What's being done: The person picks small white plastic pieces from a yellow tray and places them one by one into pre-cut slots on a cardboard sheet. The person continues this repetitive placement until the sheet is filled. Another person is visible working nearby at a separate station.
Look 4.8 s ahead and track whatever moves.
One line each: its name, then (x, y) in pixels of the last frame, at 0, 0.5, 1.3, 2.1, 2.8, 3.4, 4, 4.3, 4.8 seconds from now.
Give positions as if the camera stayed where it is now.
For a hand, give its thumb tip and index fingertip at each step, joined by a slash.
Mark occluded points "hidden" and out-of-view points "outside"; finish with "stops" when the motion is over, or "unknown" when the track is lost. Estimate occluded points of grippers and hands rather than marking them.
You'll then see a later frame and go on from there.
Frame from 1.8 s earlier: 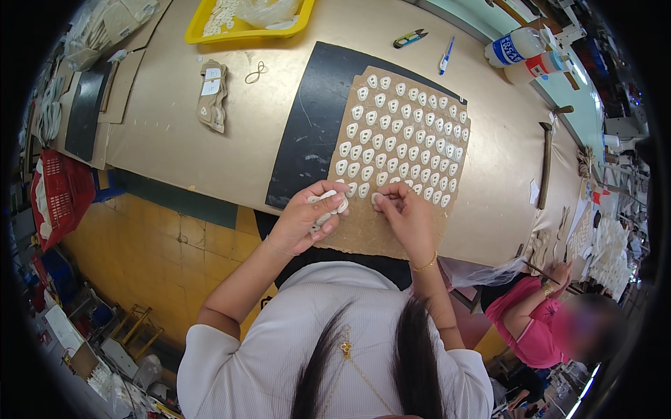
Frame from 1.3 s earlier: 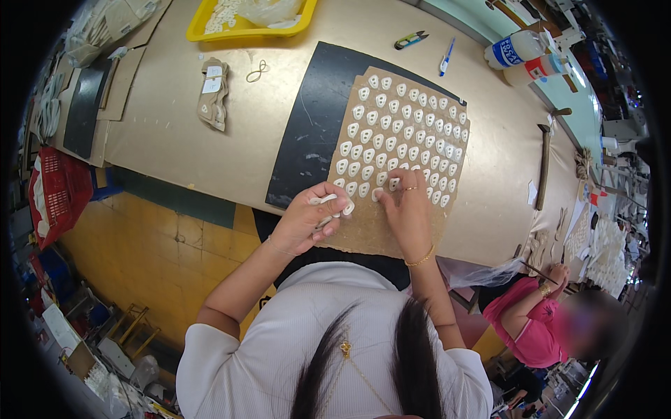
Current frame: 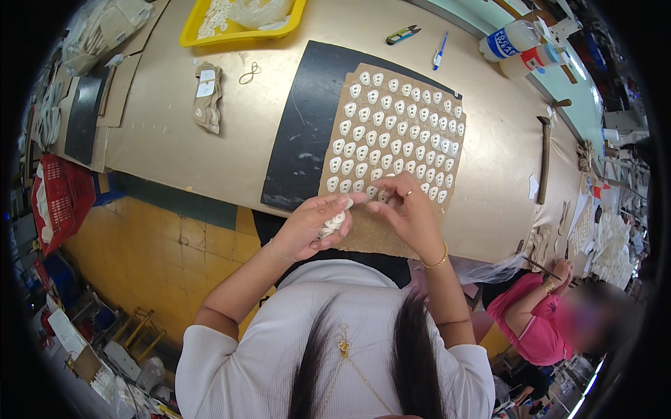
handful of white plastic pieces: (331, 224) (334, 236) (336, 222) (345, 234) (338, 222) (343, 219) (352, 242) stops
white teardrop plastic piece: hidden (357, 224) (395, 199) stops
white teardrop plastic piece: hidden hidden hidden (375, 237) (413, 227) (405, 204) stops
white teardrop plastic piece: hidden hidden hidden hidden hidden hidden (373, 230) (420, 211) (418, 208)
left hand: (342, 196)/(362, 202) (351, 207)/(364, 228) (343, 198)/(361, 195) (361, 214)/(361, 215) (353, 209)/(358, 205) (362, 207)/(361, 210) (370, 215)/(371, 230) (369, 216)/(386, 228) (370, 218)/(378, 223)
right hand: (373, 207)/(377, 185) (368, 229)/(365, 218) (400, 201)/(405, 196) (384, 234)/(382, 217) (403, 230)/(412, 231) (407, 204)/(411, 199) (380, 229)/(384, 222) (419, 213)/(422, 209) (421, 206)/(424, 206)

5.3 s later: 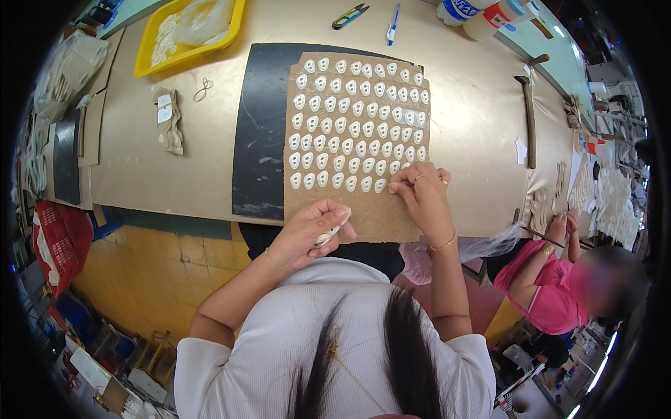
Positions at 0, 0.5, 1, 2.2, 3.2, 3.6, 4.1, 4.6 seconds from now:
handful of white plastic pieces: (327, 235) (330, 240) (331, 227) (334, 237) (349, 221) (337, 234) (279, 226) (286, 240)
white teardrop plastic piece: hidden (360, 224) (411, 192) (406, 186) stops
white teardrop plastic piece: hidden hidden hidden (373, 220) (415, 187) stops
white teardrop plastic piece: hidden hidden hidden hidden hidden (353, 237) (325, 201) (324, 212)
left hand: (342, 208)/(344, 217) (352, 215)/(347, 228) (336, 202)/(355, 205) (345, 213)/(358, 219) (354, 215)/(367, 220) (355, 230)/(358, 239) (287, 224)/(297, 221) (295, 242)/(301, 246)
right hand: (395, 186)/(400, 183) (358, 234)/(355, 209) (414, 193)/(415, 184) (381, 222)/(378, 210) (416, 186)/(436, 171) (353, 220)/(351, 212) (333, 196)/(321, 186) (323, 212)/(324, 204)

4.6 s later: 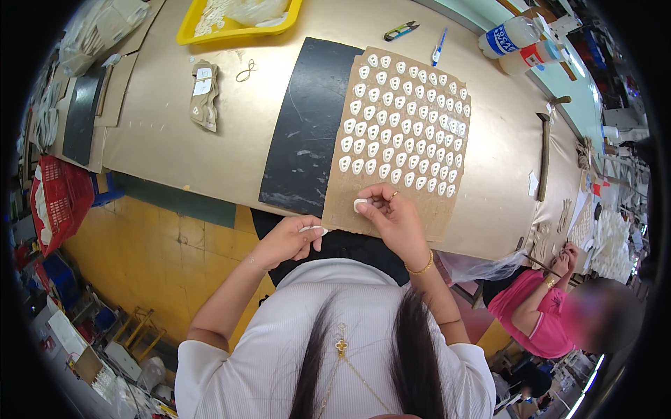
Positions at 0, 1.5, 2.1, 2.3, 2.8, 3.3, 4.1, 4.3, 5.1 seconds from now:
handful of white plastic pieces: (311, 229) (306, 240) (306, 230) (308, 229) (319, 235) (324, 243) (314, 236) (303, 227) (316, 222)
white teardrop plastic piece: (361, 204) (338, 183) stops
white teardrop plastic piece: hidden (333, 228) (351, 188) stops
white teardrop plastic piece: hidden hidden hidden hidden (336, 220) (367, 192) hidden hidden (366, 187)
white teardrop plastic piece: hidden hidden hidden hidden hidden hidden (317, 143) (317, 141) (400, 208)
left hand: (322, 232)/(326, 237) (326, 216)/(327, 222) (318, 206)/(328, 203) (320, 206)/(326, 202) (331, 207)/(339, 222) (328, 214)/(353, 216) (325, 211)/(338, 210) (312, 206)/(325, 203) (331, 202)/(338, 197)
right hand: (360, 204)/(360, 196) (337, 234)/(332, 225) (353, 189)/(357, 184) (354, 182)/(361, 176) (345, 220)/(341, 210) (369, 193)/(372, 187) (350, 182)/(348, 167) (322, 149)/(326, 132) (396, 208)/(400, 200)

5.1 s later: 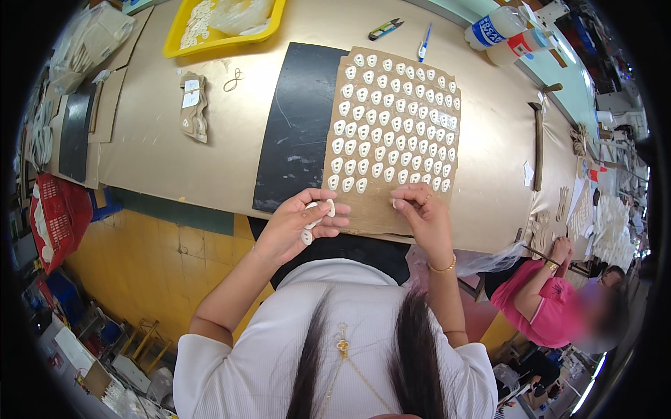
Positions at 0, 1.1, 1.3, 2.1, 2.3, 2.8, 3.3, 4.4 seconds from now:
handful of white plastic pieces: (313, 222) (320, 221) (325, 237) (321, 240) (319, 240) (328, 233) (324, 226) (327, 240)
white teardrop plastic piece: (396, 203) (376, 189) stops
white teardrop plastic piece: hidden (345, 214) (352, 218) (387, 191) stops
white teardrop plastic piece: hidden hidden hidden (340, 209) (345, 211) (357, 221) (412, 200) (398, 190)
left hand: (327, 201)/(334, 197) (338, 209)/(342, 210) (341, 210)/(350, 217) (334, 209)/(343, 212) (337, 209)/(343, 214) (346, 216)/(352, 217) (331, 197)/(349, 193) (346, 202)/(363, 203)
right hand: (393, 204)/(396, 195) (360, 210)/(363, 198) (362, 215)/(358, 203) (388, 193)/(390, 185) (387, 191)/(391, 182) (364, 226)/(361, 210) (410, 200)/(410, 191) (360, 223)/(360, 207)

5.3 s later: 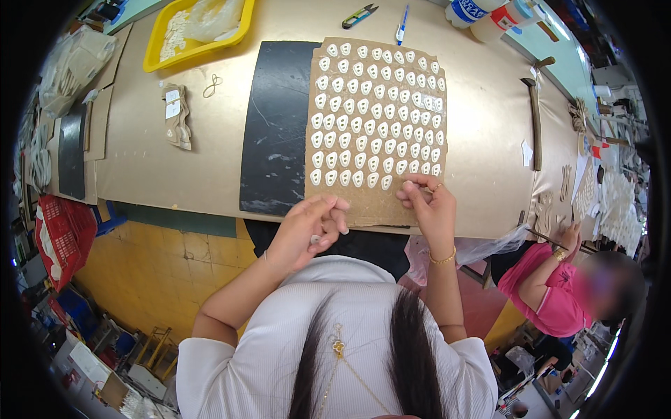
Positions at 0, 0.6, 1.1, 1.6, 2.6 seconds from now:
handful of white plastic pieces: (315, 239) (302, 249) (291, 257) (316, 164) hidden
white teardrop plastic piece: (409, 188) (400, 189) (399, 178) (399, 176) (400, 172)
white teardrop plastic piece: hidden hidden hidden (316, 189) (423, 180)
left hand: (333, 203)/(347, 207) (334, 249)/(331, 254) (296, 218)/(307, 225) (303, 153)/(327, 148) (261, 189)/(240, 164)
right hand: (407, 184)/(407, 180) (404, 188)/(406, 182) (403, 180)/(414, 163) (330, 232)/(323, 208) (428, 179)/(427, 164)

